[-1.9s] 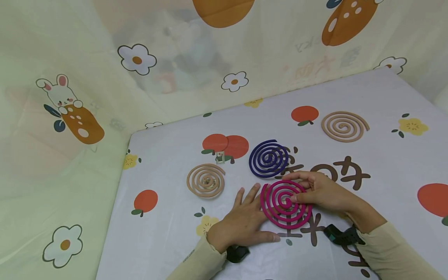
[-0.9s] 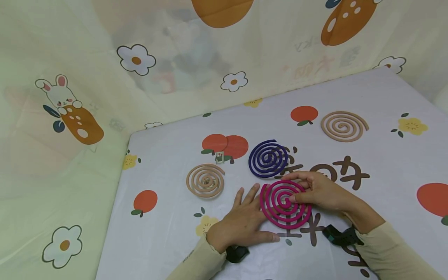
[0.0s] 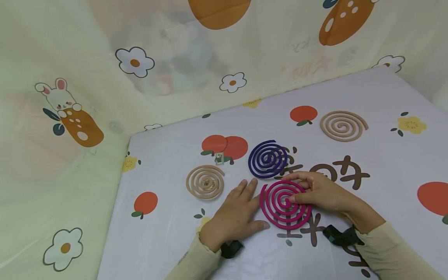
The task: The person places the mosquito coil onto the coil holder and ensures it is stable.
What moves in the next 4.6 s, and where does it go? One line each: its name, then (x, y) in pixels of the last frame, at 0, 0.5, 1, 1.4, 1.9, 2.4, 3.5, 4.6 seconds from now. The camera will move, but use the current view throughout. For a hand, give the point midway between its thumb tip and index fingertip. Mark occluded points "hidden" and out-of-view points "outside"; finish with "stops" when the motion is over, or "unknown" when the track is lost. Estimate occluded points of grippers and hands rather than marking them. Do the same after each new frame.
magenta mosquito coil: (286, 205) (286, 205) (286, 205) (286, 204) (286, 205) (285, 206) (264, 206) (231, 215)
left hand: (274, 206) (270, 202) (275, 203) (275, 203) (275, 203) (276, 205) (257, 208) (229, 216)
right hand: (290, 188) (290, 187) (290, 187) (294, 185) (300, 199) (297, 201) (276, 202) (247, 208)

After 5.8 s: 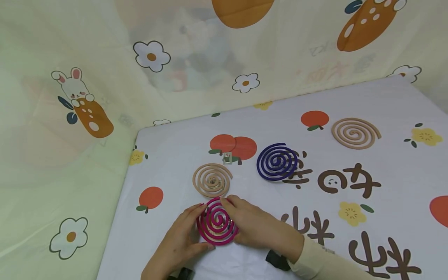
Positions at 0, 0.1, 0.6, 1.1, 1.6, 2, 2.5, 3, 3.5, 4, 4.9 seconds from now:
left hand: (218, 223) (218, 224) (216, 224) (216, 224) (216, 222) (216, 223) (216, 222) (216, 223) (212, 217) (203, 200) (211, 154)
right hand: (236, 216) (235, 216) (232, 216) (232, 218) (231, 218) (231, 219) (231, 219) (231, 220) (234, 218) (260, 203) (329, 150)

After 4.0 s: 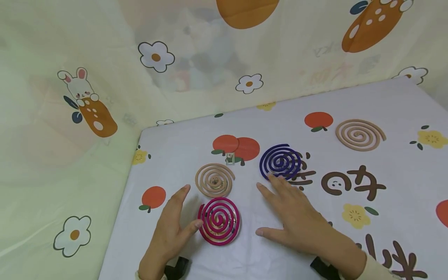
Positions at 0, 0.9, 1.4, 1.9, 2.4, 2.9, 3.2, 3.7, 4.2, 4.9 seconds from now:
beige mosquito coil: (360, 135) (360, 135) (357, 135) (358, 135) (358, 136) (358, 136) (358, 138) (356, 141) (353, 147) (348, 157)
small metal coil holder: (230, 159) (230, 159) (230, 159) (230, 159) (230, 159) (230, 159) (231, 159) (239, 161) (246, 170) (250, 181)
left hand: (205, 200) (214, 154) (227, 150) (231, 156) (233, 158) (235, 159) (236, 161) (243, 164) (250, 173) (258, 183)
right hand: (263, 204) (333, 151) (359, 131) (368, 126) (364, 132) (366, 132) (371, 132) (378, 135) (374, 139) (365, 148)

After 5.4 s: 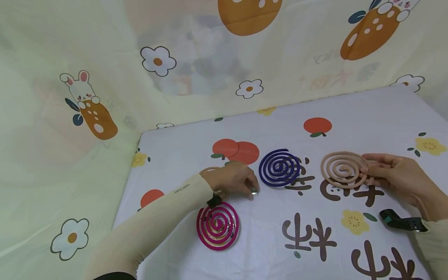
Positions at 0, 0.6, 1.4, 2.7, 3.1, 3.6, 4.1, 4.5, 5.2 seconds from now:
beige mosquito coil: (345, 170) (344, 171) (338, 178) (329, 193) (326, 194) (323, 197) (321, 197) stops
small metal coil holder: (254, 192) (259, 201) (269, 207) (282, 219) (287, 219) stops
left hand: (262, 194) (266, 201) (275, 207) (288, 217) (292, 217) (297, 218) (286, 218) (292, 230) (300, 235)
right hand: (362, 160) (361, 162) (357, 168) (345, 180) (343, 180) (338, 182) (335, 181) stops

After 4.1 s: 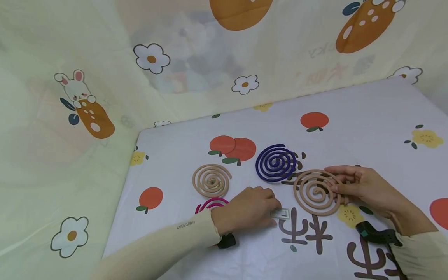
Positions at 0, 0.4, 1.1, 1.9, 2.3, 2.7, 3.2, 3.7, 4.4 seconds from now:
beige mosquito coil: (318, 192) (317, 193) (316, 193) (310, 204) (307, 206) (303, 207) (302, 209) (299, 208) (295, 209)
left hand: (283, 214) (288, 225) (296, 230) (299, 231) (300, 229) unknown
right hand: (332, 176) (330, 176) (330, 176) (322, 184) (317, 186) (314, 187) (311, 191) (309, 190) (302, 190)

